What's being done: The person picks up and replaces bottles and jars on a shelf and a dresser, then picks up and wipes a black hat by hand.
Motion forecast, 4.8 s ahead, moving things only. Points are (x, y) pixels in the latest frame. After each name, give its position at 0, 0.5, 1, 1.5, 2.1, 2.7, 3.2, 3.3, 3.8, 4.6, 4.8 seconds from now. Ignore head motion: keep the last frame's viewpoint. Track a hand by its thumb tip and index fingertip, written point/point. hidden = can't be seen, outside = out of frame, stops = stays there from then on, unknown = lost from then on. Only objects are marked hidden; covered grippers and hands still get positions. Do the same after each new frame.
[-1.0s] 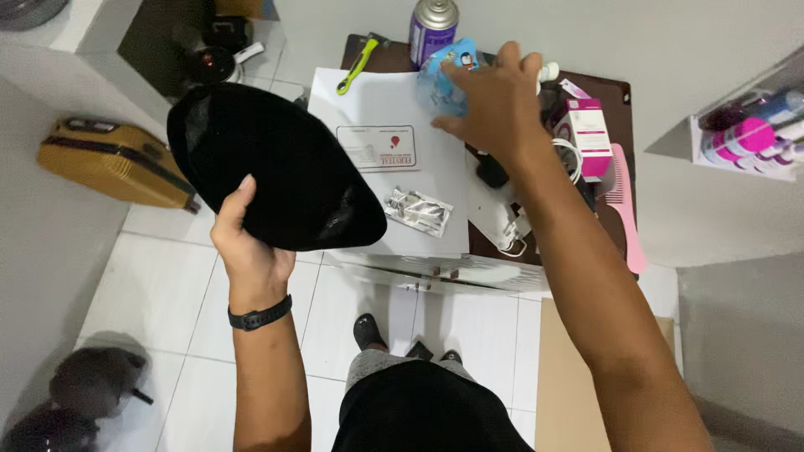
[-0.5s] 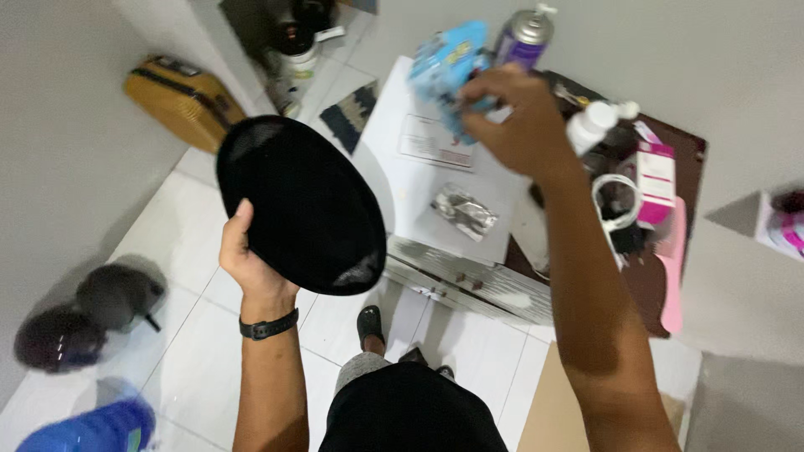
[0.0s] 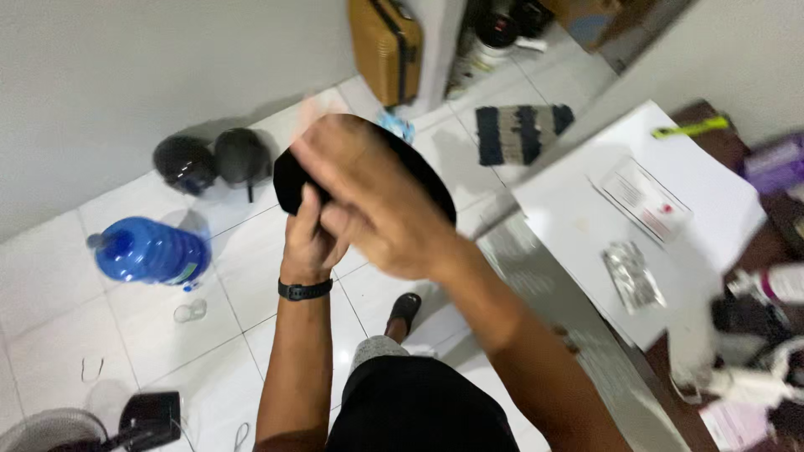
black velvet hat: (364, 169) (329, 161) (313, 125) (291, 119) (271, 97) (361, 151) (380, 154) (408, 144) (585, 243) outside outside
left hand: (306, 182)/(335, 151) (268, 181)/(292, 145) (317, 146)/(333, 121) (268, 135)/(295, 107) (201, 123)/(256, 82) (300, 153)/(342, 125) (348, 162)/(383, 138) (350, 151)/(390, 134) (541, 168)/(620, 173) outside outside
right hand: (331, 197)/(332, 127) (305, 198)/(273, 168) (317, 151)/(300, 118) (340, 121)/(347, 78) (355, 120)/(362, 95) (401, 98)/(428, 45) (359, 146)/(396, 77) (320, 221)/(361, 136) (459, 366)/(476, 343) outside outside

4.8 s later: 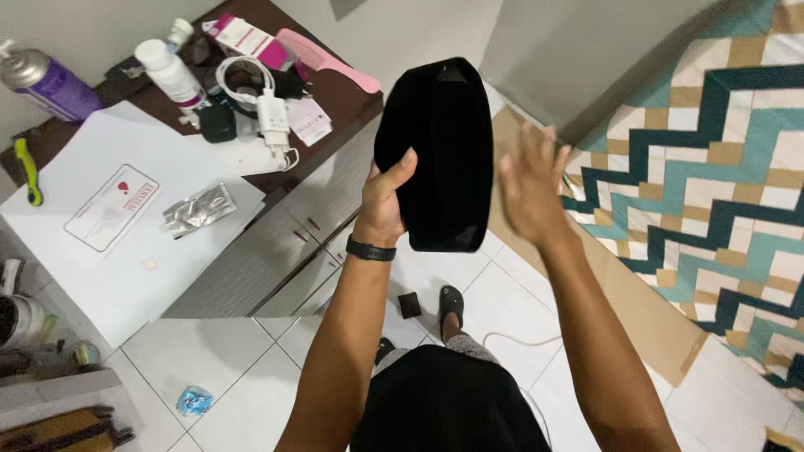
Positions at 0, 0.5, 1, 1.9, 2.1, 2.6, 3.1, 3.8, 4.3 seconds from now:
black velvet hat: (437, 156) (484, 165) (495, 163) (502, 111) (475, 114) (483, 115) (472, 172) (448, 187) (447, 165)
left hand: (419, 154)/(431, 125) (469, 158)/(477, 130) (490, 162)/(498, 136) (468, 109)/(479, 96) (442, 101)/(454, 102) (474, 105)/(448, 96) (458, 169)/(441, 166) (446, 226)/(441, 230) (452, 201)/(444, 210)
right hand: (502, 153)/(510, 111) (548, 131)/(559, 91) (556, 121)/(560, 88) (523, 117)/(552, 73) (536, 94)/(513, 102) (504, 122)/(497, 122) (490, 173)/(488, 176) (461, 184)/(461, 183) (469, 186)/(470, 177)

